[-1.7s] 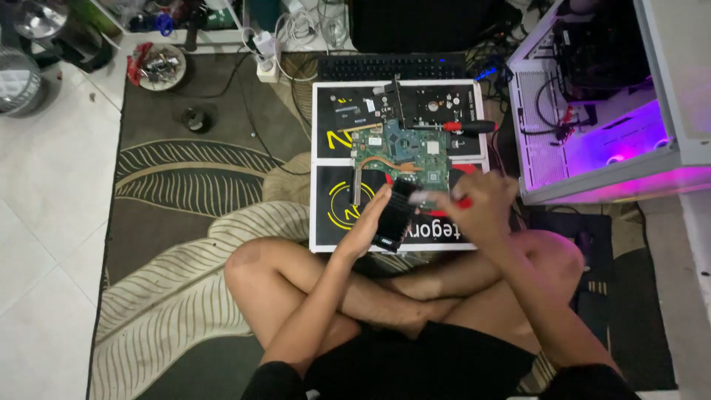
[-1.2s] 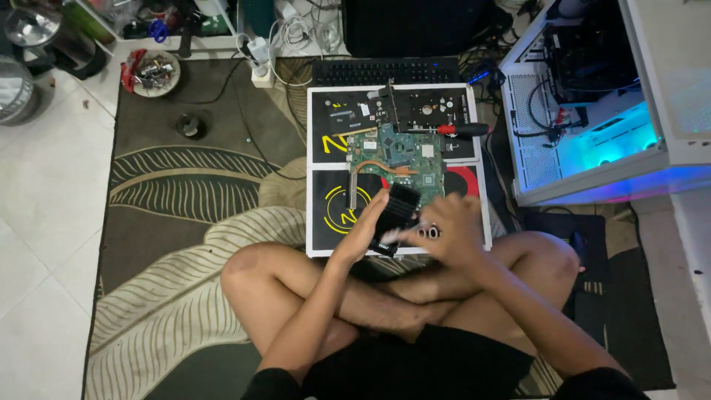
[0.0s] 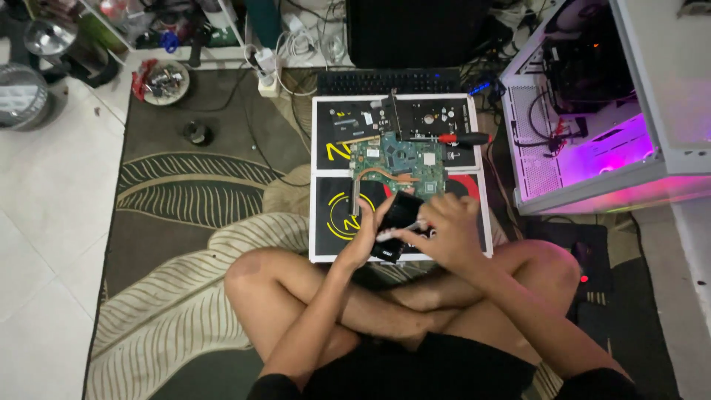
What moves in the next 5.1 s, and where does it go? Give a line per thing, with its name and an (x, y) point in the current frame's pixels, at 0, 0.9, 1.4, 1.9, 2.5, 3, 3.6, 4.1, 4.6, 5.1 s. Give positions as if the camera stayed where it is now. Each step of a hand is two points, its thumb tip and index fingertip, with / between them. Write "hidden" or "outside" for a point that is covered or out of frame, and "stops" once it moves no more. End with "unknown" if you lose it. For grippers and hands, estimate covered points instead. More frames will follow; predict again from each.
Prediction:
toothbrush: (414, 228) (418, 230) (417, 240) (441, 221) (448, 207) (414, 250) (410, 260) (435, 216) (435, 216) (410, 246)
left hand: (359, 193)/(410, 184) (352, 199)/(399, 190) (349, 199)/(396, 189) (349, 199)/(398, 193) (351, 195)/(396, 187) (357, 198)/(395, 189) (361, 197)/(396, 189) (362, 195)/(398, 185) (365, 198)/(398, 186) (361, 195)/(405, 181)
right hand: (393, 234)/(425, 226) (395, 236)/(426, 229) (396, 249)/(425, 238) (422, 219)/(451, 221) (430, 205)/(454, 213) (393, 255)/(422, 249) (387, 263)/(418, 254) (414, 215)/(444, 220) (414, 214)/(442, 216) (386, 249)/(417, 238)

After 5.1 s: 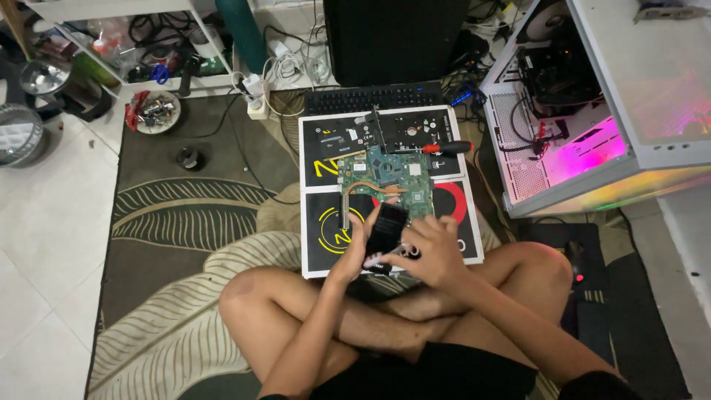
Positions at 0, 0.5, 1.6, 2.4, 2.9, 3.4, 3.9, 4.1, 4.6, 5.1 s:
toothbrush: (401, 257) (415, 218) (423, 211) (407, 255) (417, 243) (439, 220) (409, 257) (420, 234) (428, 224) (405, 260)
left hand: (349, 209)/(392, 194) (347, 211)/(389, 198) (335, 216)/(393, 196) (341, 211)/(387, 193) (346, 208)/(391, 196) (348, 211)/(389, 198) (350, 209)/(386, 199) (347, 207)/(390, 195) (349, 211)/(384, 201) (340, 210)/(377, 188)
right hand: (378, 261)/(407, 249) (396, 220)/(424, 217) (401, 210)/(431, 208) (388, 262)/(416, 253) (407, 243)/(424, 247) (422, 216)/(443, 225) (391, 263)/(414, 257) (406, 233)/(426, 241) (411, 221)/(434, 231) (386, 261)/(413, 261)

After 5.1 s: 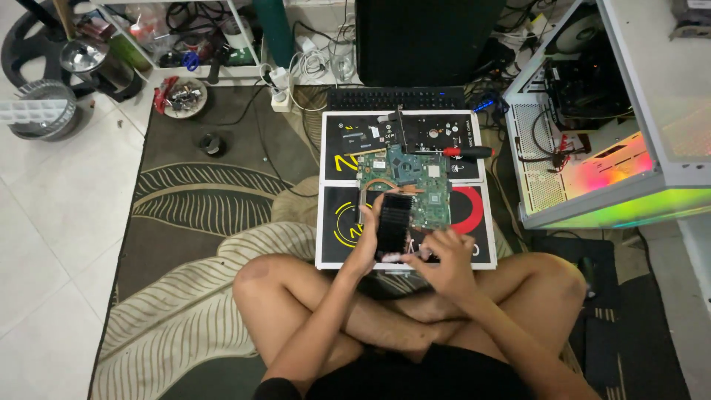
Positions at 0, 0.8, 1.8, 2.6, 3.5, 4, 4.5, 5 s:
black finned heatsink: (393, 227) (384, 219) (389, 225) (388, 221) (390, 212) (384, 217) (386, 217) (394, 220)
toothbrush: (419, 258) (417, 252) (414, 254) (418, 259) (434, 252) (434, 247) (424, 258) (418, 267)
left hand: (360, 203)/(396, 184) (349, 210)/(370, 187) (346, 215)/(389, 188) (378, 201)/(385, 182) (368, 206)/(411, 204) (377, 212)/(397, 202) (382, 218)/(408, 208) (393, 222)/(409, 212)
right hand: (399, 257)/(427, 260) (399, 252)/(426, 259) (395, 254)/(422, 260) (402, 260)/(427, 262) (435, 272)/(435, 259) (436, 268)/(431, 259) (427, 281)/(425, 270) (423, 287)/(420, 276)

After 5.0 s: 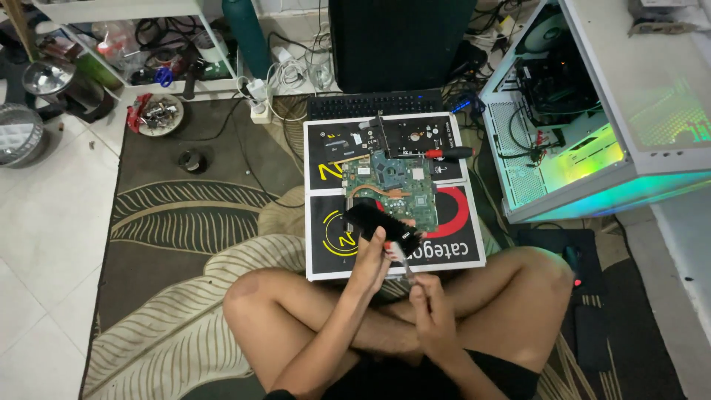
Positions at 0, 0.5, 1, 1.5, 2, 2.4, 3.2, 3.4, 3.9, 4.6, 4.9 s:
toothbrush: (409, 273) (428, 253) (426, 263) (418, 269) (423, 254) (415, 271) (413, 265) (438, 249) (438, 252) (445, 238) (431, 247)
left hand: (381, 230)/(396, 218) (382, 231)/(391, 218) (384, 233)/(399, 217) (383, 233)/(396, 218) (373, 227)/(397, 216) (378, 231)/(398, 220) (366, 219)/(387, 228) (354, 208)/(385, 218) (360, 212)/(384, 215) (355, 210)/(378, 213) (366, 217)/(385, 214)
right hand: (415, 292)/(411, 281) (432, 275)/(425, 266) (432, 285)/(426, 273) (422, 289)/(417, 281) (429, 275)/(420, 265) (420, 289)/(415, 280) (425, 276)/(416, 264) (444, 252)/(435, 245) (446, 254)/(442, 248) (442, 242)/(443, 240) (430, 249)/(431, 246)

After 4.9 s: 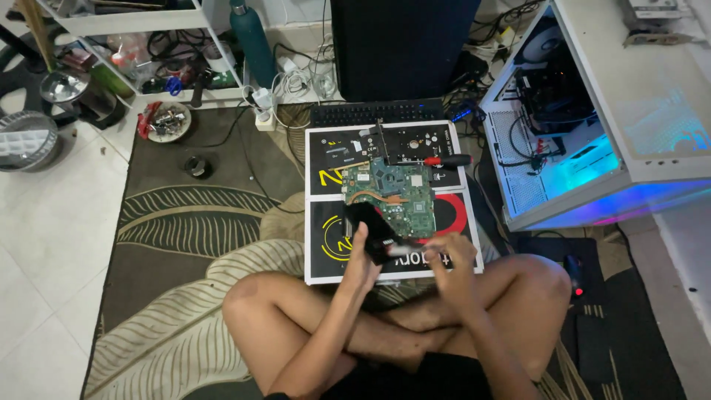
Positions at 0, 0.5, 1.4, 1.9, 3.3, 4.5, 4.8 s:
toothbrush: (423, 250) (422, 259) (446, 241) (433, 253) (431, 248) (425, 251) (417, 260)
left hand: (361, 220)/(380, 217) (384, 227)/(380, 214) (373, 224)/(372, 212) (370, 232)/(362, 209) (367, 239)/(364, 210) (380, 238)/(367, 214) (377, 236)/(365, 215)
right hand: (422, 251)/(424, 248) (422, 260)/(430, 258) (448, 244)/(449, 247) (441, 260)/(438, 256) (441, 258)/(434, 249) (429, 263)/(425, 252) (422, 270)/(417, 259)

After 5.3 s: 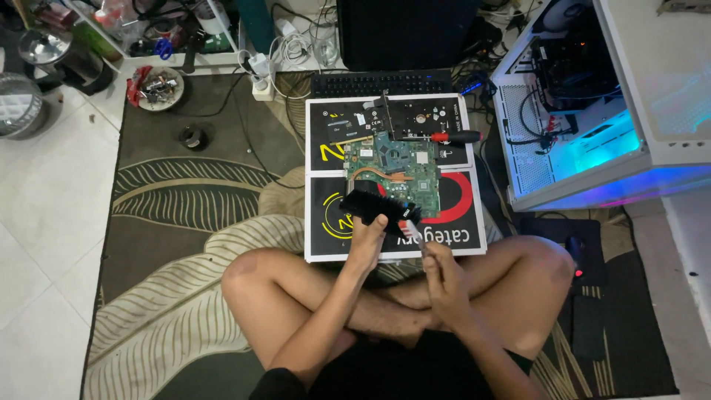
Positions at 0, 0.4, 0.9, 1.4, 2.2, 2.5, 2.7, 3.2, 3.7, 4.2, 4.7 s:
black finned heatsink: (379, 211) (380, 215) (382, 216) (382, 213) (382, 215) (382, 216) (382, 213) (394, 214) (389, 217) (387, 228) (388, 224)
toothbrush: (424, 248) (431, 239) (435, 235) (429, 242) (435, 244) (441, 238) (444, 230) (444, 241) (407, 225) (420, 230) (426, 234)
left hand: (384, 217)/(373, 192) (387, 220)/(374, 195) (388, 222)/(375, 194) (392, 222)/(377, 192) (388, 220)/(383, 205) (380, 222)/(382, 204) (375, 218)/(384, 201) (377, 194)/(398, 188) (371, 188)/(397, 193) (374, 184)/(397, 200) (366, 189)/(400, 196)
right hand: (429, 259)/(422, 249) (438, 250)/(432, 241) (441, 246)/(436, 235) (433, 254)/(429, 244) (437, 259)/(438, 244) (441, 254)/(442, 239) (449, 245)/(448, 231) (454, 258)/(447, 241) (420, 232)/(413, 223) (432, 239)/(428, 233) (441, 244)/(441, 243)

